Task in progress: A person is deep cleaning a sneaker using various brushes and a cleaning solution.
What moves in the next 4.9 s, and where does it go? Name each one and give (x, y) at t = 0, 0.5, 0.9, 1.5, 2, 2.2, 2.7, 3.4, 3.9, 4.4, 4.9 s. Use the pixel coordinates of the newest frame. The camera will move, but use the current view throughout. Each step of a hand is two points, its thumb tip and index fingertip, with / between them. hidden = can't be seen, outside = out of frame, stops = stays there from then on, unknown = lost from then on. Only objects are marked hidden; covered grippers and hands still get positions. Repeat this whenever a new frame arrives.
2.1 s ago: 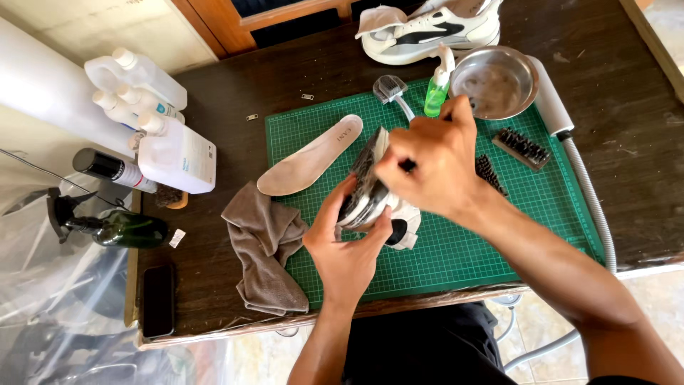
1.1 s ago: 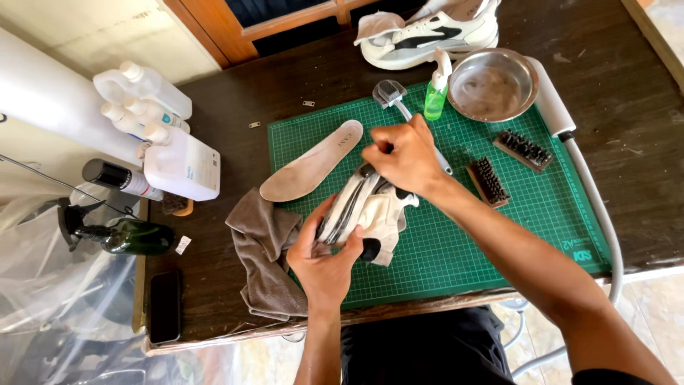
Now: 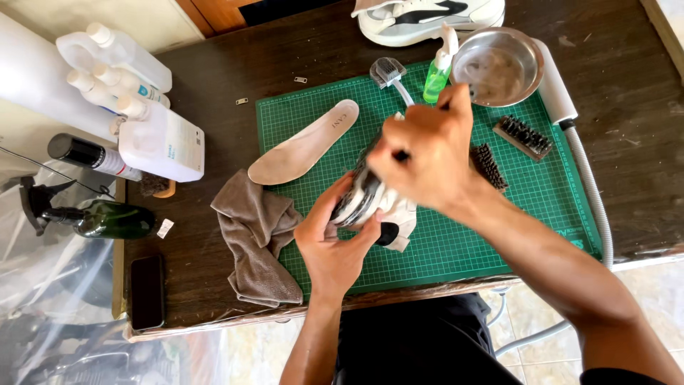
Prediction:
white and black sneaker: (372, 196) (377, 189) (369, 200) (378, 182) (382, 185) (378, 182) (379, 183) (347, 164) (357, 169) (349, 220) (360, 216)
slim black handled brush: (401, 156) (407, 134) (392, 161) (415, 142) (417, 137) (416, 137) (419, 138) (414, 154) (449, 164) (418, 165) (436, 144)
left hand: (380, 213)/(350, 179) (378, 212)/(348, 178) (374, 217)/(342, 184) (372, 213)/(340, 181) (375, 214)/(344, 180) (371, 215)/(340, 182) (370, 216)/(342, 180) (323, 154)/(276, 172) (333, 154)/(345, 161) (387, 152)/(377, 162) (393, 159)/(386, 161)
right hand: (379, 138)/(400, 159) (385, 131)/(403, 147) (371, 148)/(396, 162) (399, 133)/(417, 149) (390, 132)/(410, 145) (400, 131)/(417, 144) (401, 132)/(419, 145) (404, 135)/(386, 147) (424, 143)/(432, 168) (401, 154)/(414, 163) (429, 132)/(439, 144)

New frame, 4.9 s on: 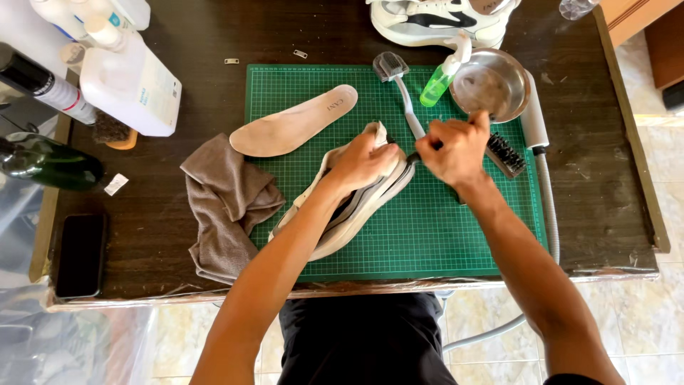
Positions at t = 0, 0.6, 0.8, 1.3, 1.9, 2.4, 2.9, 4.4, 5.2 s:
slim black handled brush: (435, 145) (429, 148) (432, 147) (430, 139) (428, 138) (427, 131) (427, 133) (416, 164) (430, 150)
right hand: (430, 133)/(438, 146) (418, 141)/(432, 153) (420, 140)/(433, 151) (421, 130)/(434, 142) (416, 134)/(430, 143) (420, 126)/(430, 134) (419, 124)/(431, 134) (407, 153)/(419, 166) (421, 140)/(431, 150)

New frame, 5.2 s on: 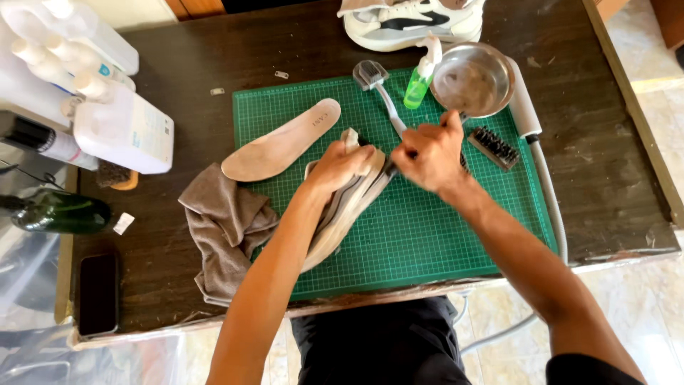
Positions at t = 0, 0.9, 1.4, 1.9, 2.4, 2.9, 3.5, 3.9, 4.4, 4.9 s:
white and black sneaker: (340, 205) (338, 201) (353, 181) (347, 197) (351, 207) (349, 218) (350, 215) (342, 224) (351, 222) (345, 219)
slim black handled brush: (411, 154) (411, 159) (449, 187) (461, 184) (464, 164) (450, 179) (441, 159) (453, 206) (442, 171) (427, 173)
left hand: (369, 151)/(364, 167) (371, 150)/(367, 164) (405, 167)/(387, 184) (387, 160)/(383, 182) (409, 184)/(393, 209) (397, 196)/(376, 218) (387, 198)/(358, 223) (415, 209)/(377, 238) (398, 188)/(362, 222) (379, 173)/(367, 223)
right hand: (401, 145)/(412, 154) (403, 147)/(413, 159) (441, 158)/(455, 188) (442, 172)/(456, 203) (447, 145)/(470, 167) (419, 161)/(449, 179) (414, 149)/(443, 169) (416, 199)/(451, 216) (422, 147)/(450, 175) (399, 158)/(429, 173)

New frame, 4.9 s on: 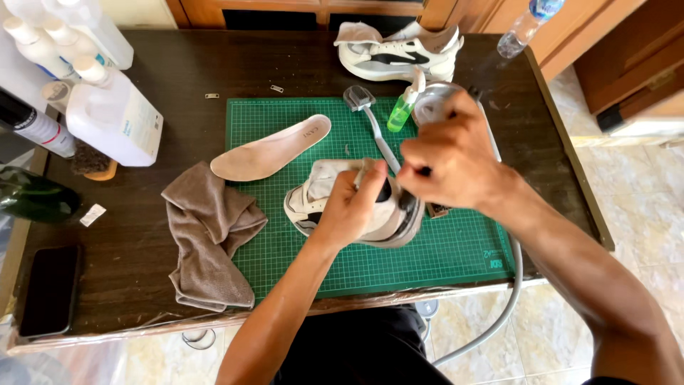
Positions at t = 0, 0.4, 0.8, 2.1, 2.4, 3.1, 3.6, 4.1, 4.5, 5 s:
white and black sneaker: (353, 204) (352, 204) (352, 200) (350, 193) (350, 193) (363, 195) (364, 207) (329, 202) (330, 206) (344, 191)
slim black handled brush: (424, 171) (422, 182) (425, 153) (430, 136) (414, 158) (436, 135) (406, 198) (468, 126) (455, 117) (404, 220)
left hand: (387, 164)/(371, 210) (387, 160)/(377, 204) (382, 159)/(370, 202) (374, 152)/(351, 181) (377, 152)/(359, 183) (376, 158)/(358, 194) (366, 205)/(343, 228) (322, 226)/(295, 249) (330, 228)/(299, 250) (366, 209)/(337, 233)
right hand: (402, 156)/(426, 171) (396, 159)/(430, 171) (400, 146)/(427, 155) (420, 123)/(434, 146) (395, 141)/(419, 168) (417, 121)/(442, 140) (386, 181)/(411, 199) (465, 113)/(469, 135) (445, 102)/(460, 124) (395, 204)/(404, 228)

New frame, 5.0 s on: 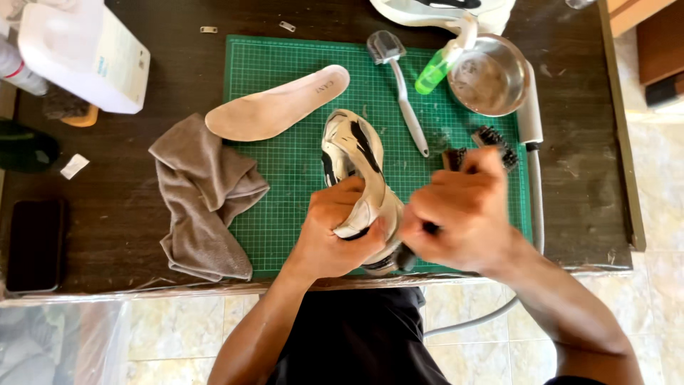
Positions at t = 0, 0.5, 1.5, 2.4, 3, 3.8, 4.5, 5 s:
white and black sneaker: (361, 187) (361, 188) (348, 196) (352, 195) (362, 189) (294, 197) (321, 186) (320, 191)
slim black handled brush: (431, 227) (421, 216) (395, 206) (402, 240) (401, 279) (577, 189) (404, 279) (491, 216)
left hand: (386, 212)/(348, 238) (376, 211)/(349, 240) (344, 223)/(319, 247) (353, 212)/(329, 244) (391, 200)/(356, 234) (206, 186)/(241, 167) (252, 165)/(278, 147) (273, 178)/(292, 154)
right hand: (422, 204)/(429, 236) (413, 168)/(434, 192) (385, 180)/(406, 201) (419, 193)/(431, 228) (417, 202)/(433, 238) (491, 129)/(510, 177) (341, 216)/(354, 242) (381, 165)/(383, 191)

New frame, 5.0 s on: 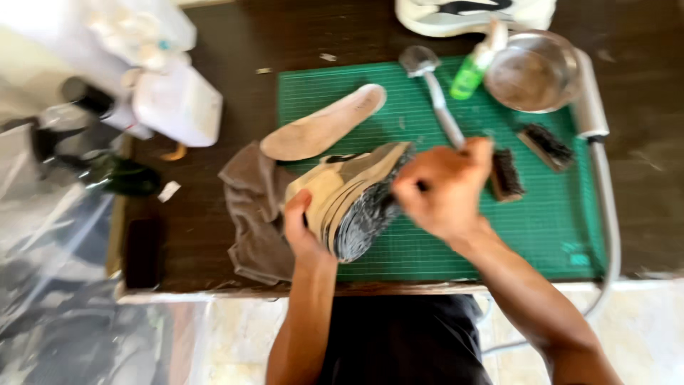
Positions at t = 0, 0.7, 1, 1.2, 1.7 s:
white and black sneaker: (351, 198) (353, 182) (358, 192) (342, 211) (328, 201)
slim black handled brush: (422, 186) (590, 102) (581, 135) (545, 182) (521, 209)
left hand: (307, 188)/(324, 167) (406, 233)/(388, 244) (383, 231)/(374, 237) (333, 253)/(309, 265) (327, 263)/(322, 254)
right hand: (397, 168)/(402, 192) (581, 109)/(589, 96) (573, 146)/(587, 134) (542, 190)/(550, 178) (399, 218)/(393, 207)

